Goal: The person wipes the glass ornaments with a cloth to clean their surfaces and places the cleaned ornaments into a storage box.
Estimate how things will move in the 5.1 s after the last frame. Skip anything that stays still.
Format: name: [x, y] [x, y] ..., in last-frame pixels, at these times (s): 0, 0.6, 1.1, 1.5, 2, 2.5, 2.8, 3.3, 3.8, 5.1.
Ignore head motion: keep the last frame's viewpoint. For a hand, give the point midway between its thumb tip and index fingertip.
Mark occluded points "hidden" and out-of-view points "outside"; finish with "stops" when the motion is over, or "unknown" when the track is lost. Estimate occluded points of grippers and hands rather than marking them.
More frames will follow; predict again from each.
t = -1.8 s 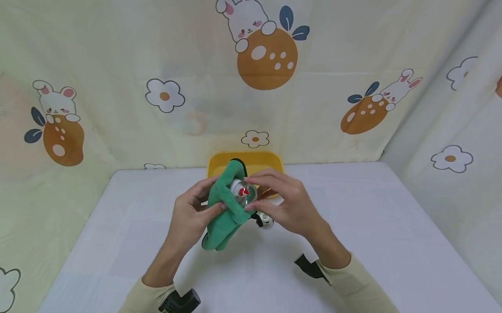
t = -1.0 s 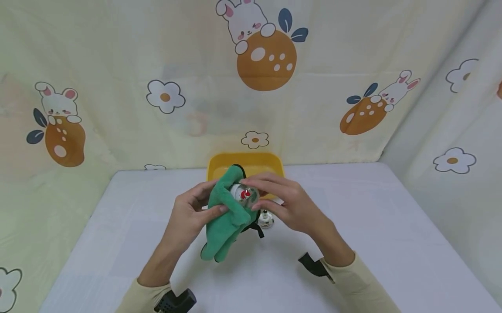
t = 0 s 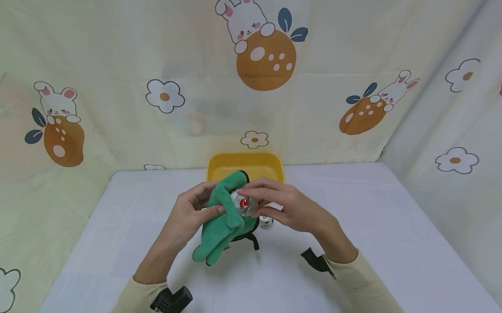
green cleaning cloth: [224, 221] [226, 217] [226, 218] [225, 221] [225, 219] [224, 220] [221, 222] [216, 219] [205, 222] [179, 223]
snow globe with red figure: [244, 203] [244, 199] [244, 197] [244, 201] [243, 201] [242, 201] [243, 202] [249, 197] [248, 187] [236, 169]
left hand: [234, 194] [236, 195] [236, 196] [236, 196] [235, 196] [234, 197] [229, 199] [221, 200] [211, 203] [185, 203]
right hand: [256, 205] [256, 202] [255, 198] [256, 201] [255, 203] [253, 204] [253, 203] [258, 196] [258, 186] [246, 167]

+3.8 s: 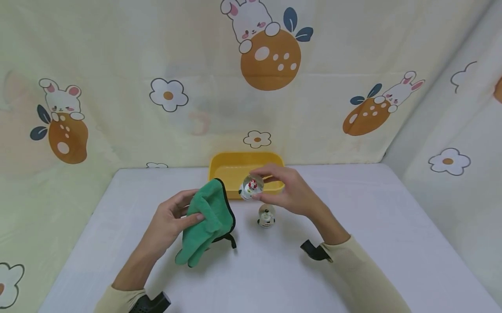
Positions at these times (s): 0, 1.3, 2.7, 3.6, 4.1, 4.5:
green cleaning cloth: [207, 221] [182, 221] [171, 216] [197, 208] [211, 209] [222, 210]
snow globe with red figure: [251, 187] [239, 168] [239, 174] stops
left hand: [214, 202] [187, 202] [177, 197] [203, 191] [216, 192] [227, 192]
right hand: [261, 186] [249, 167] [259, 172] [272, 206] [272, 212] [274, 213]

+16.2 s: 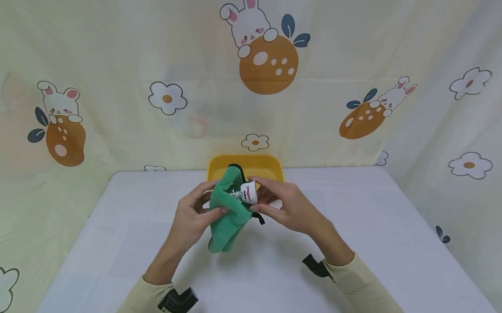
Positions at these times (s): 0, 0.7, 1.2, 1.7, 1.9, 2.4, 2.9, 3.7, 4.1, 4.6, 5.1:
right hand: [259, 195] [259, 199] [258, 198] [260, 198] [260, 199] [259, 203] [262, 206] [260, 196] [259, 194] [257, 196] [258, 200]

